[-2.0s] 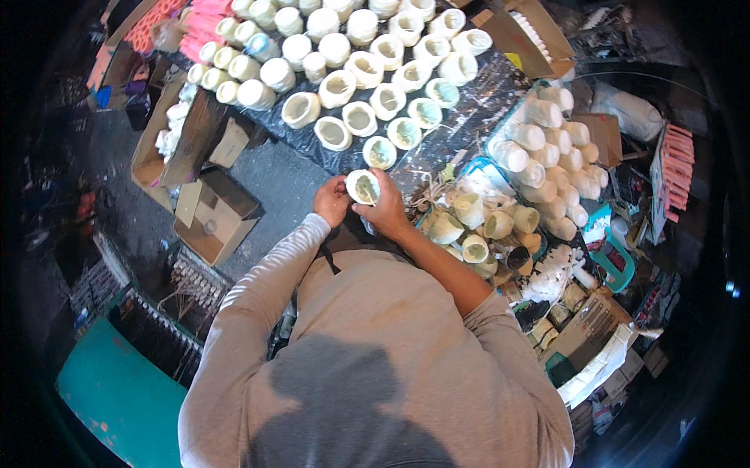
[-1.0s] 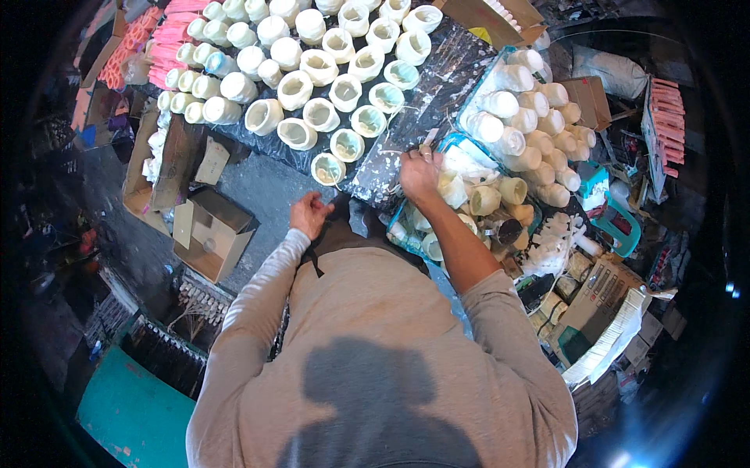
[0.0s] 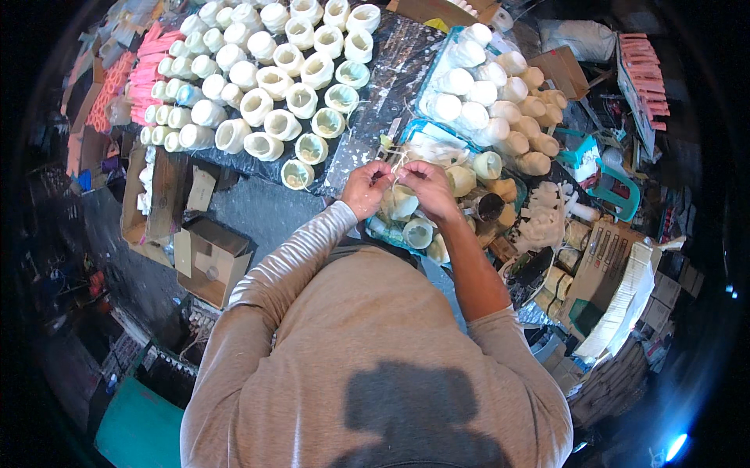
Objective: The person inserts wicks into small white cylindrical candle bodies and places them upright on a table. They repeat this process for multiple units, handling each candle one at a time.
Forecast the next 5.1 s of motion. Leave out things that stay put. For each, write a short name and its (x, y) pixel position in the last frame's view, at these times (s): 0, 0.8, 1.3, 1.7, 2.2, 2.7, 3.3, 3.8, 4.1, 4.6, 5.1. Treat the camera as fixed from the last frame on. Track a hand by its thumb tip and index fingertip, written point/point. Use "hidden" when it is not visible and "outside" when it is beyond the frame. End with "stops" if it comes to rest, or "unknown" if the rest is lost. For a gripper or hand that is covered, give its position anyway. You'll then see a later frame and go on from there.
white string wick: (395, 171) (480, 210) (471, 199) (464, 208) (419, 204) (437, 214) (438, 247) (440, 245) (435, 244) (467, 238) (478, 265)
left hand: (390, 176)/(390, 175) (385, 159)/(384, 158) (437, 212)/(441, 210) (419, 224)/(426, 222) (397, 223)/(394, 223) (407, 239)/(404, 239) (382, 241)/(382, 234) (433, 244)/(442, 239) (427, 249)/(432, 244) (465, 216)/(458, 209) (457, 161)/(458, 154)
right hand: (397, 173)/(397, 173) (487, 206)/(487, 208) (486, 194)/(483, 192) (494, 197)/(493, 198) (484, 207)/(472, 206) (451, 201)/(441, 199) (480, 217)/(469, 209) (440, 245)/(438, 235) (434, 252)/(435, 240) (467, 251)/(473, 246) (479, 272)/(480, 268)

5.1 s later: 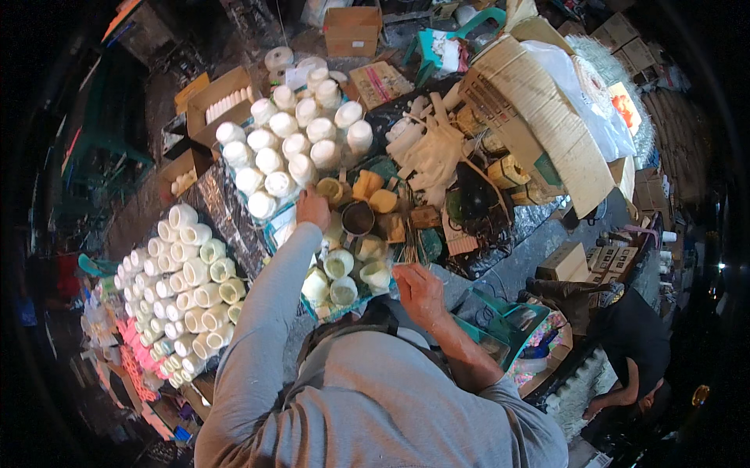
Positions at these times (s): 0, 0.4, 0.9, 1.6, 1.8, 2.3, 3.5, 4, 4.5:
white cylindrical candle mold: (308, 206) (293, 217) (292, 310) (274, 330) (270, 333) (262, 328) (260, 301) (261, 343) (266, 348)
white string wick: (390, 271) (366, 274) hidden hidden hidden hidden hidden hidden (269, 357)
left hand: (327, 207)/(323, 202) (290, 228)/(290, 221) (305, 328)/(281, 297) (287, 339)/(258, 325) (288, 335)/(266, 329) (280, 330)/(275, 322) (277, 318)/(257, 293) (283, 349)/(259, 326) (286, 362)/(250, 341)
right hand: (398, 275)/(396, 271) (372, 273)/(371, 268) (303, 297)/(301, 295) (274, 322)/(270, 315) (275, 337)/(266, 328) (282, 350)/(266, 350) (278, 320)/(261, 312) (278, 355)/(262, 352) (273, 354)/(265, 350)

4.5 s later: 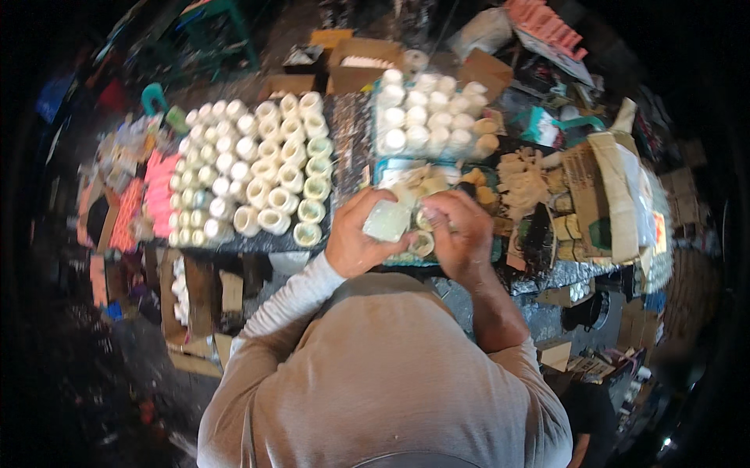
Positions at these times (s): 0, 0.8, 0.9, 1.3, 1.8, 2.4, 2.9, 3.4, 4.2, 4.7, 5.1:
white cylindrical candle mold: (388, 220) (345, 213) (344, 213) (342, 210) (349, 210) (351, 210) (353, 222) (353, 221) (362, 221) (382, 231) (377, 236)
left hand: (404, 239)/(391, 201) (366, 219)/(357, 198) (365, 219)/(355, 198) (350, 218)/(346, 195) (352, 224)/(346, 189) (357, 225)/(347, 193) (367, 233)/(350, 202) (364, 229)/(352, 217) (377, 230)/(362, 213) (380, 240)/(372, 217) (382, 239)/(372, 229)
right hand: (427, 212)/(424, 204) (378, 221)/(367, 205) (375, 222)/(365, 206) (369, 219)/(361, 205) (370, 222)/(360, 205) (377, 212)/(364, 202) (369, 238)/(360, 219) (366, 239)/(367, 226) (378, 237)/(375, 220) (381, 238)/(374, 212) (378, 229)/(370, 216)

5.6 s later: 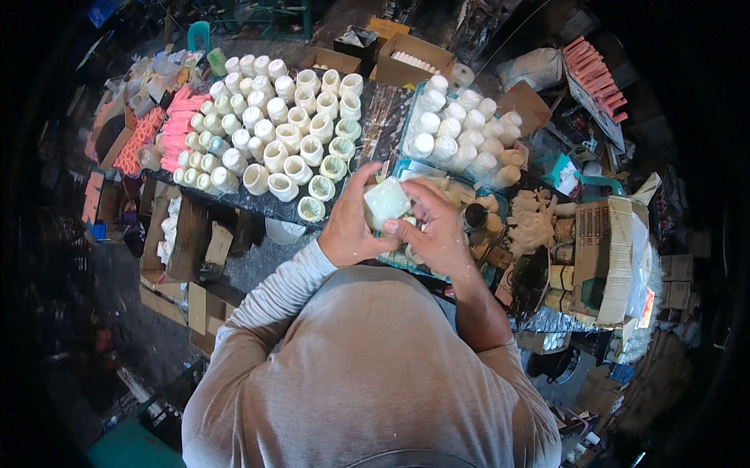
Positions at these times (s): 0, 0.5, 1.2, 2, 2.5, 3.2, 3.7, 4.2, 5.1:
white cylindrical candle mold: (387, 202) (358, 211) (347, 208) (349, 212) (354, 213) (359, 213) (360, 222) (359, 209) (348, 195)
white string wick: hidden hidden hidden hidden hidden hidden (427, 192) (374, 195) hidden
left hand: (400, 233)/(373, 164) (381, 226)/(362, 189) (352, 217)/(347, 195) (353, 223)/(348, 198) (353, 224)/(348, 196) (364, 229)/(350, 192) (362, 229)/(353, 193) (369, 226)/(353, 199) (345, 198)/(356, 180)
right hand: (386, 226)/(397, 187) (374, 226)/(380, 186) (369, 214)/(365, 204) (367, 219)/(366, 212) (371, 229)/(368, 218) (377, 226)/(373, 214) (374, 229)/(367, 218) (378, 210)/(371, 190) (369, 210)/(362, 201)

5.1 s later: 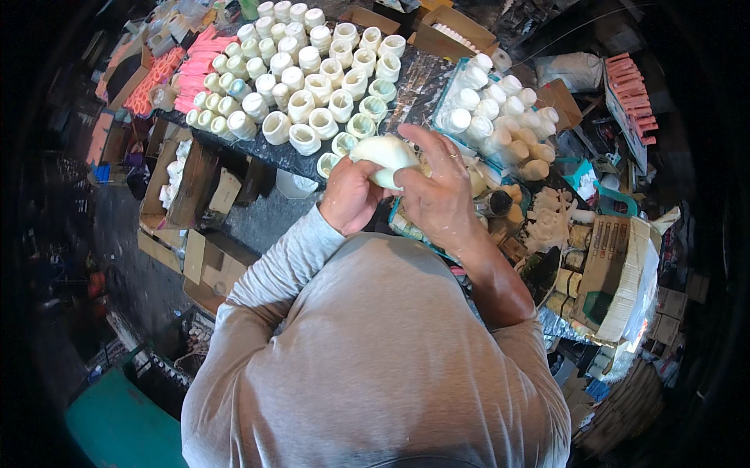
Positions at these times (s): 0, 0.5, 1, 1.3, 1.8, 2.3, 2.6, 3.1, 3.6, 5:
white cylindrical candle mold: (384, 158) (387, 164) (387, 164) (386, 157) (386, 152) (395, 146) (398, 144) (393, 144) (386, 154) (389, 152)
left hand: (378, 161)/(392, 143) (387, 162)/(399, 147) (388, 158)/(401, 147) (386, 155)/(397, 142) (391, 162)/(403, 150) (391, 145)/(405, 139) (390, 151)/(403, 141) (391, 152)/(400, 139) (386, 164)/(399, 159) (390, 156)/(407, 151)
right hand: (407, 178)/(402, 168) (406, 180)/(405, 172) (411, 179)/(405, 170) (400, 171)/(402, 165) (388, 195)/(383, 181) (404, 161)/(405, 154) (405, 158)/(406, 152) (401, 155)/(402, 156) (396, 174)/(403, 164) (396, 171)/(397, 166)

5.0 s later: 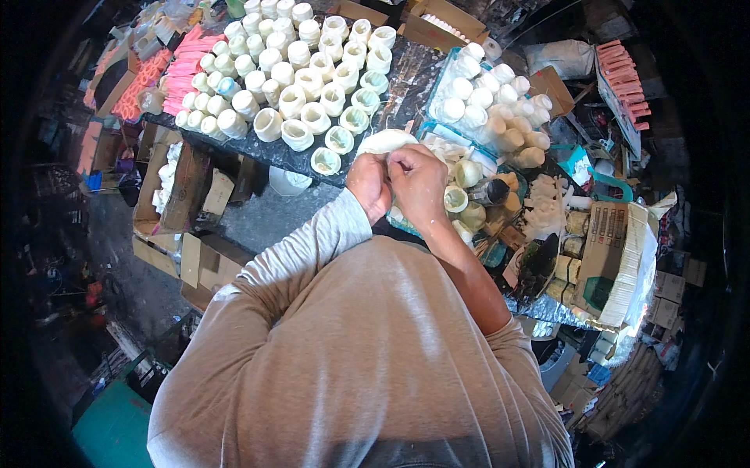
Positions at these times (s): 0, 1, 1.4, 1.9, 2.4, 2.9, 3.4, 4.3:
left hand: (386, 148)/(403, 143) (387, 162)/(400, 155) (380, 161)/(392, 156) (374, 150)/(384, 145) (385, 152)/(394, 139) (387, 161)/(395, 154) (389, 147)/(397, 143) (380, 152)/(390, 147)

